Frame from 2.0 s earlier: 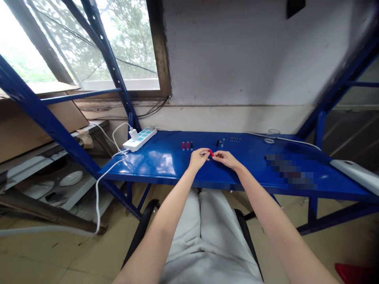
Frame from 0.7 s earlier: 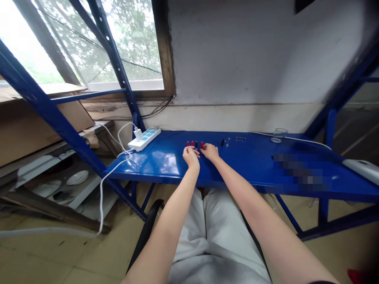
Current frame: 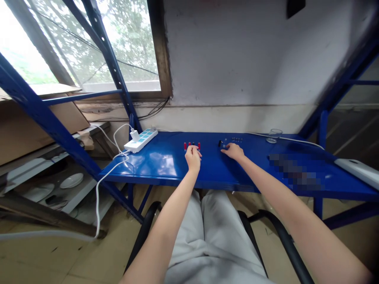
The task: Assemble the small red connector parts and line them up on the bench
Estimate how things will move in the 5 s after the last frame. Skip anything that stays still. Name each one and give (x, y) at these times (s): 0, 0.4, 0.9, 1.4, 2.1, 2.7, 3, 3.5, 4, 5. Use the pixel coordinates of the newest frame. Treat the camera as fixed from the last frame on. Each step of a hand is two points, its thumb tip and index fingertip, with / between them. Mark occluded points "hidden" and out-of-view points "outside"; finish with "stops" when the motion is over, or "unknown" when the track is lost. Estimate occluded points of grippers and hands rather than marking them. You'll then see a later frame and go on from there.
small black connector: (220, 144) (220, 143) (215, 150) (213, 153) (210, 150) (210, 150) (210, 150) (212, 151) (214, 153) (211, 147)
left hand: (195, 147)/(199, 150) (197, 148)/(201, 150) (205, 150)/(209, 148) (210, 154)/(213, 151) (207, 150)/(207, 147) (205, 151)/(208, 148) (205, 151)/(207, 149) (209, 152)/(210, 150) (211, 154)/(212, 152) (196, 148)/(199, 148)
right hand: (222, 150)/(226, 149) (216, 147)/(221, 146) (215, 153)/(217, 154) (213, 154)/(212, 154) (216, 153)/(215, 152) (218, 151)/(216, 151) (218, 152)/(216, 151) (217, 153)/(215, 151) (216, 155)/(213, 151) (207, 151)/(210, 151)

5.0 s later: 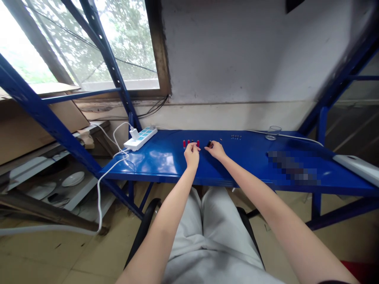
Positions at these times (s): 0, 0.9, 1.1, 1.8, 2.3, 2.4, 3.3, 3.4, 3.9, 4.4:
left hand: (195, 145)/(198, 145) (194, 145)/(198, 148) (201, 148)/(205, 153) (204, 152)/(207, 155) (201, 149)/(204, 152) (198, 148)/(201, 150) (194, 146)/(198, 148) stops
right hand: (206, 148)/(209, 148) (208, 150)/(211, 146) (213, 151)/(214, 152) (211, 154)/(211, 157) (212, 154)/(211, 153) (213, 153)/(211, 152) (202, 148)/(205, 148) (202, 148)/(205, 148) (205, 148)/(205, 148) (208, 151)/(210, 152)

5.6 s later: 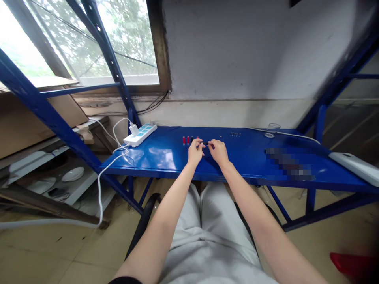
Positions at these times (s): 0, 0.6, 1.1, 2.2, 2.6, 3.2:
right hand: (210, 144)/(209, 146) (212, 144)/(211, 146) (213, 143)/(211, 146) (214, 143)/(212, 146) (209, 144)/(207, 143) (204, 149)/(201, 149)

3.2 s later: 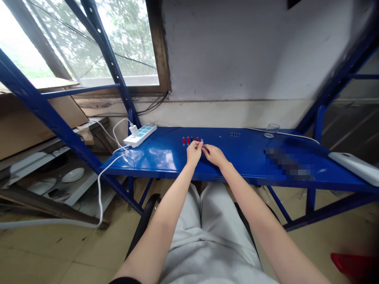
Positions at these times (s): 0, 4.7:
small black connector: (204, 148) (215, 138)
left hand: (202, 142)/(202, 146) (195, 141)/(193, 137)
right hand: (203, 149)/(201, 150) (197, 144)/(196, 143)

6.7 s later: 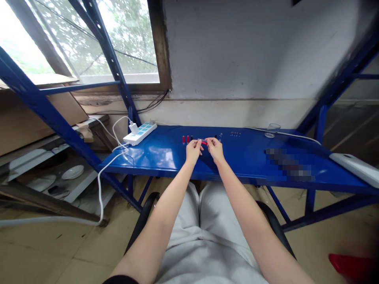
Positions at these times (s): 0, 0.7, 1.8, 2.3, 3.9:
small red connector: (204, 143) (201, 144) (213, 141) (218, 141) (214, 139)
left hand: (201, 140)/(202, 143) (198, 141)/(201, 142) (196, 142)/(198, 142) (196, 142)/(199, 143) (187, 141)/(190, 142)
right hand: (208, 138)/(205, 140) (199, 146)/(201, 148) (212, 143)/(213, 144) (217, 144)/(219, 145) (219, 145)/(222, 145)

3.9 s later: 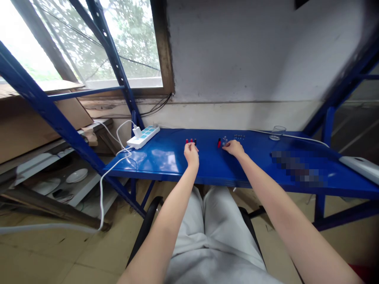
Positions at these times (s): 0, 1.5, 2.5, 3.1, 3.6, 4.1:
small black connector: (195, 141) (197, 142) (208, 147) stops
left hand: (191, 144)/(194, 145) (185, 146)/(187, 145) (206, 145)/(207, 147) (205, 144)/(206, 146) (204, 142)/(204, 150) (203, 142)/(203, 151)
right hand: (223, 148)/(226, 148) (196, 146)/(196, 146) (214, 147)/(208, 143) (213, 143)/(213, 150) stops

